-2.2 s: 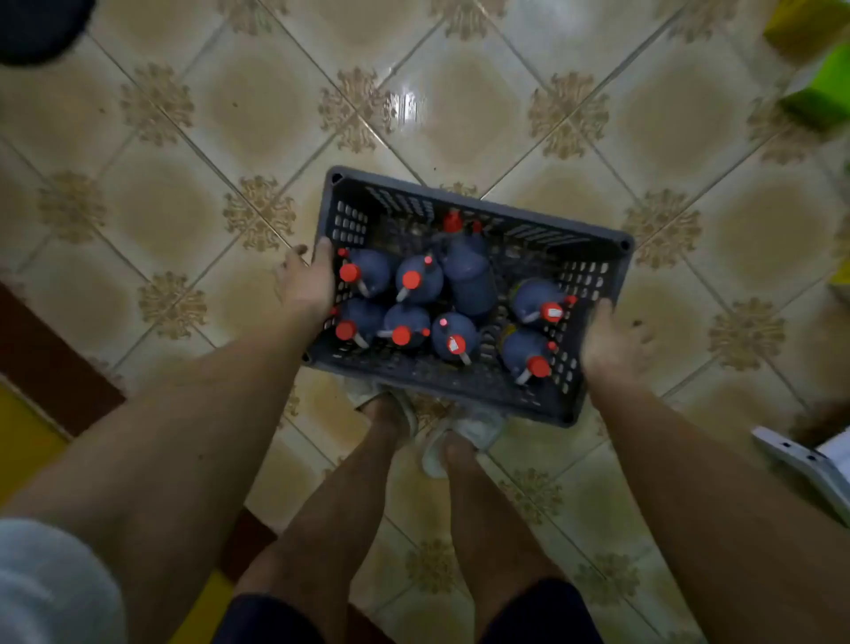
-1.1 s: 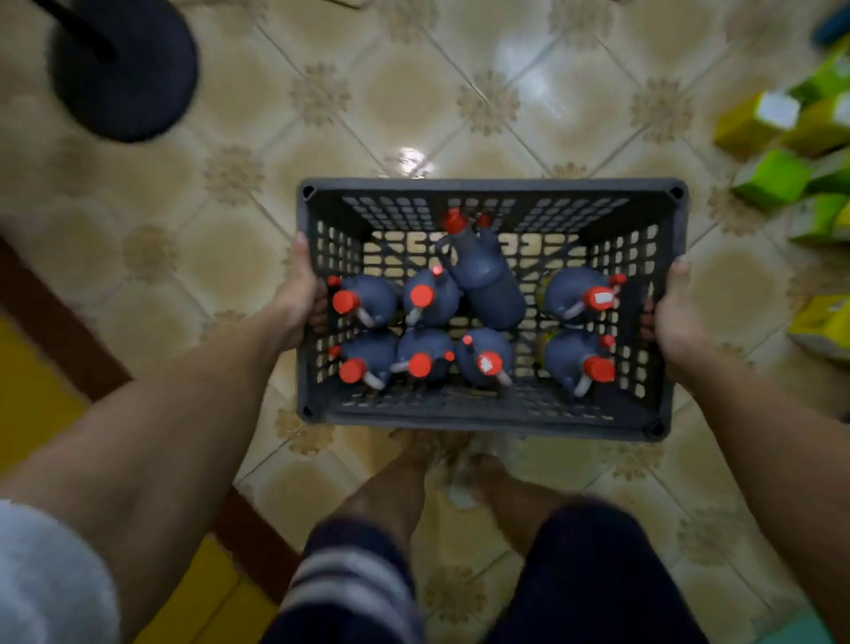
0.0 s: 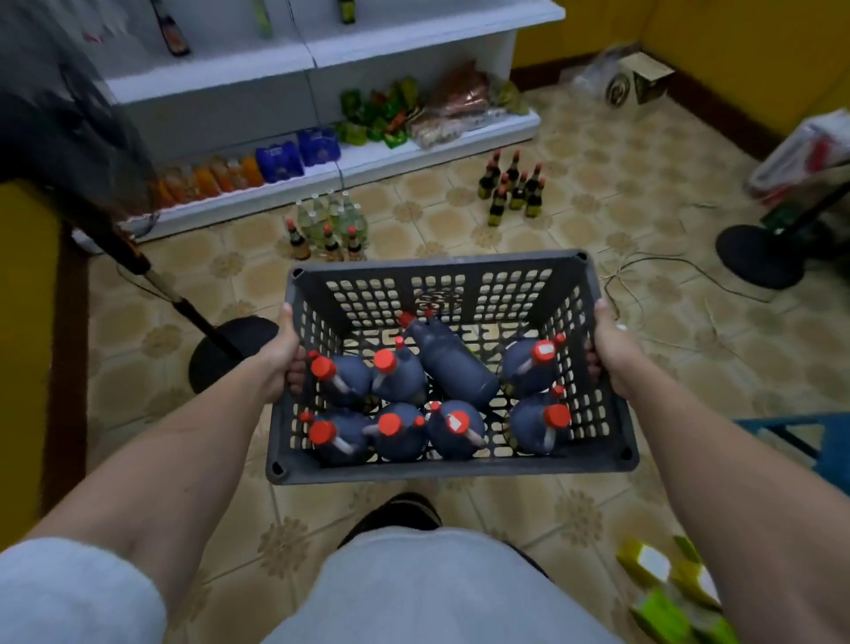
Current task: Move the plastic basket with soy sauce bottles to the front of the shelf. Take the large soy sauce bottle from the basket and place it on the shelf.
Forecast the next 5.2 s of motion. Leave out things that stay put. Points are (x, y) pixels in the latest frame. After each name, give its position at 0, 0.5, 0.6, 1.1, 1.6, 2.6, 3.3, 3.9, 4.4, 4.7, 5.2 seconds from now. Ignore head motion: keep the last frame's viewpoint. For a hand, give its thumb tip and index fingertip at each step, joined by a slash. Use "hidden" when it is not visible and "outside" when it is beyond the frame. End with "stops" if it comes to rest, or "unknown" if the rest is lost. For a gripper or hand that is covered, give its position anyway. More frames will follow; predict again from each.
dark gray plastic basket: (449, 365) (466, 241) (470, 210) (473, 123) (433, 129) (408, 176) stops
large red-capped soy sauce bottle: (398, 432) (433, 243) (443, 206) (460, 109) (417, 114) (401, 176) (401, 193) (405, 100) (439, 37) (474, 26) outside
large red-capped soy sauce bottle: (456, 428) (473, 244) (481, 208) (489, 104) (438, 113) (417, 172) (417, 184) (432, 91) (476, 28) (512, 17) outside
large red-capped soy sauce bottle: (539, 424) (534, 250) (536, 213) (531, 103) (469, 114) (437, 169) stops
large red-capped soy sauce bottle: (529, 364) (528, 223) (530, 191) (520, 91) (465, 110) (432, 165) stops
large red-capped soy sauce bottle: (397, 373) (432, 221) (440, 189) (450, 102) (412, 110) (395, 170) (397, 177) stops
large red-capped soy sauce bottle: (452, 361) (471, 222) (476, 193) (475, 104) (432, 118) (408, 175) stops
large red-capped soy sauce bottle: (344, 378) (393, 218) (403, 187) (420, 104) (391, 108) (380, 171) stops
large red-capped soy sauce bottle: (340, 436) (391, 247) (403, 212) (428, 120) (396, 120) (385, 182) (384, 193) stops
left hand: (294, 295)/(294, 348) (363, 150)/(363, 187) (372, 125)/(373, 160) (386, 58)/(395, 85) (366, 87)/(375, 100) (359, 159)/(364, 170) (398, 189)/(395, 193) (408, 88)/(408, 101) (439, 25)/(441, 26) (474, 7)/(478, 13) outside
right hand: (598, 295)/(585, 340) (580, 166)/(570, 206) (577, 139)/(567, 179) (548, 42)/(546, 70) (490, 75)/(490, 105) (443, 141)/(445, 152) (424, 179)/(424, 184) (435, 85)/(433, 91) (478, 20)/(478, 21) (514, 3)/(514, 9) outside

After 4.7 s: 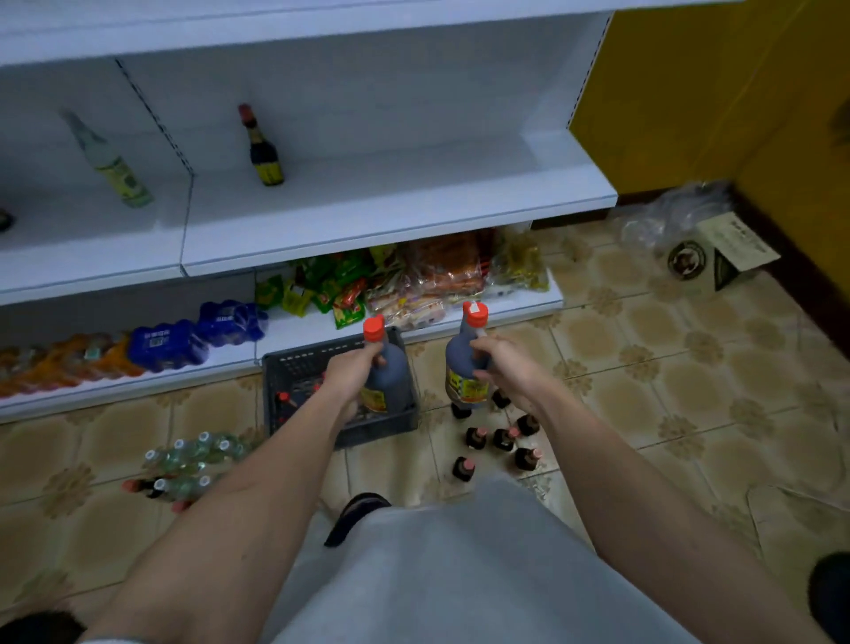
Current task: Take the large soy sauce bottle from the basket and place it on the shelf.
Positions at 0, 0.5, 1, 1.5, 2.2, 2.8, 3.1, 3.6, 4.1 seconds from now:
large red-capped soy sauce bottle: (384, 372) (444, 314) (437, 235) (457, 182) (513, 135) (524, 121) stops
large red-capped soy sauce bottle: (467, 363) (538, 306) (542, 238) (550, 192) (571, 130) (560, 125) stops
left hand: (386, 341)/(388, 362) (447, 267)/(452, 292) (442, 184)/(443, 208) (467, 135)/(466, 154) (520, 101)/(522, 111) (533, 89)/(533, 107) (528, 92)/(528, 107) (459, 199)/(465, 196) (392, 332)/(398, 332)
right hand: (473, 341)/(474, 347) (554, 280)/(553, 284) (552, 197)/(551, 203) (564, 147)/(563, 153) (588, 96)/(582, 105) (578, 94)/(571, 101) (580, 108)/(574, 113) (472, 195)/(468, 197) (415, 313)/(412, 317)

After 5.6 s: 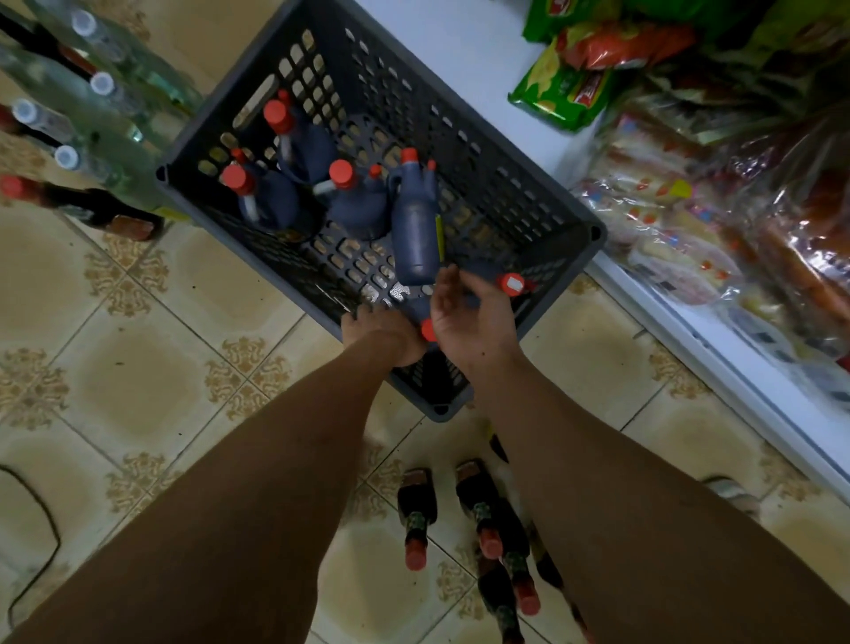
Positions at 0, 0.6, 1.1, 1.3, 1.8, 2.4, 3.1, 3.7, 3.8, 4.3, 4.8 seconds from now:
large red-capped soy sauce bottle: (422, 316) (440, 298) hidden hidden hidden hidden hidden hidden hidden hidden hidden
large red-capped soy sauce bottle: (489, 281) (576, 250) hidden hidden hidden hidden hidden hidden hidden hidden hidden
left hand: (425, 336)/(396, 314) (441, 287)/(427, 315) unknown
right hand: (448, 277)/(446, 267) (570, 295)/(589, 247) unknown

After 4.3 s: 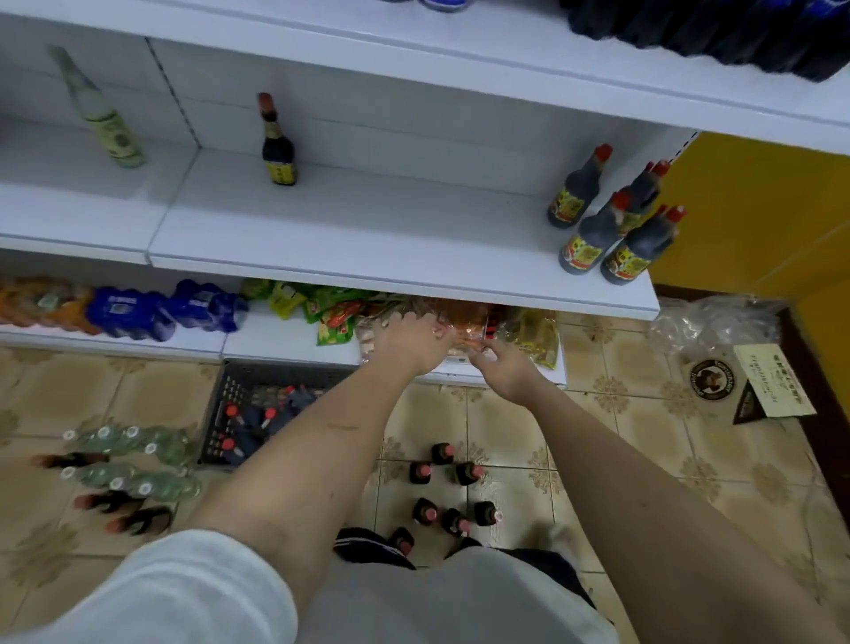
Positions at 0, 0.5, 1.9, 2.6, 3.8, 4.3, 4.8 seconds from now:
large red-capped soy sauce bottle: (278, 418) (278, 418) (278, 418) (281, 421) (367, 321) (446, 252) (478, 232)
left hand: (453, 329)/(428, 322) (387, 454)/(359, 438) (269, 434)/(267, 434) (279, 427)/(269, 430) (362, 302)/(364, 304) (442, 253)/(441, 221) (484, 238)/(474, 200)
right hand: (471, 348)/(478, 336) (427, 458)/(440, 423) (286, 441)/(282, 443) (297, 446)/(293, 449) (343, 345)/(377, 330) (417, 275)/(452, 261) (453, 254)/(483, 243)

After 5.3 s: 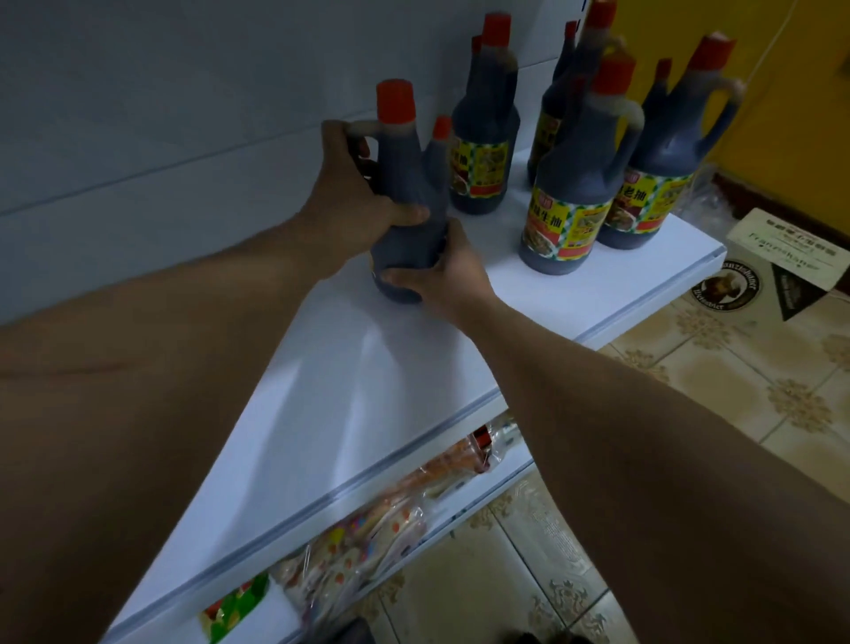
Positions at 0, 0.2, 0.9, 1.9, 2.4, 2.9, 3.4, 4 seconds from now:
large red-capped soy sauce bottle: (406, 202) (407, 171) (410, 151) hidden hidden hidden hidden hidden
left hand: (426, 208)/(368, 145) (421, 177)/(370, 122) (436, 166)/(370, 122) outside outside outside outside outside
right hand: (386, 270)/(426, 224) (388, 237)/(429, 194) (421, 287)/(421, 254) outside outside outside outside outside

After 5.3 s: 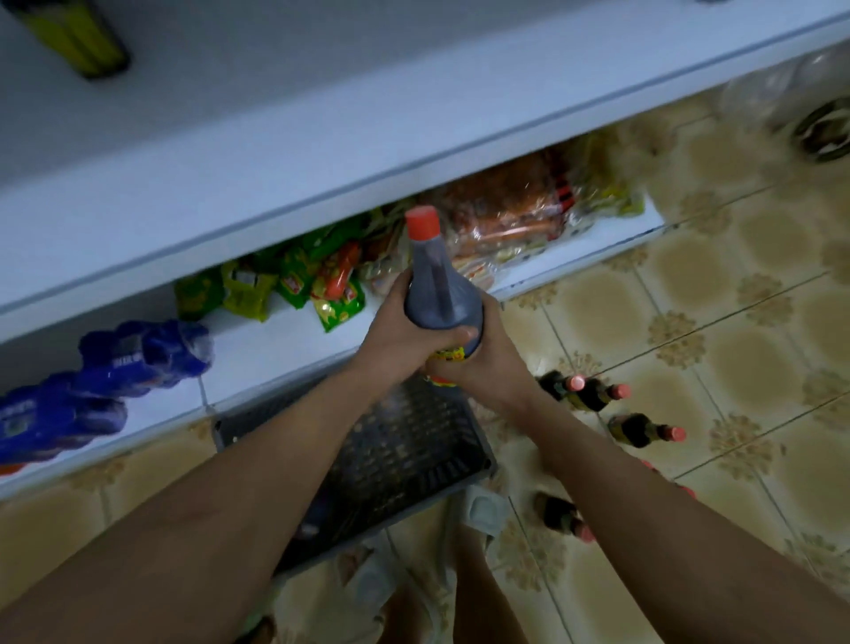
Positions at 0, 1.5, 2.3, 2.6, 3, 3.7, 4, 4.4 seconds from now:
large red-capped soy sauce bottle: (442, 303) outside outside outside hidden hidden hidden hidden
left hand: (475, 328)/(427, 262) outside outside (502, 111)/(520, 68) (350, 348)/(361, 334) (311, 531)/(311, 520) (319, 522)/(317, 509) (320, 523)/(311, 507)
right hand: (426, 357)/(459, 286) outside (614, 42)/(634, 22) (478, 146)/(469, 148) (384, 375)/(381, 385) (311, 492)/(312, 504) (288, 501)/(289, 488) (298, 493)/(296, 484)

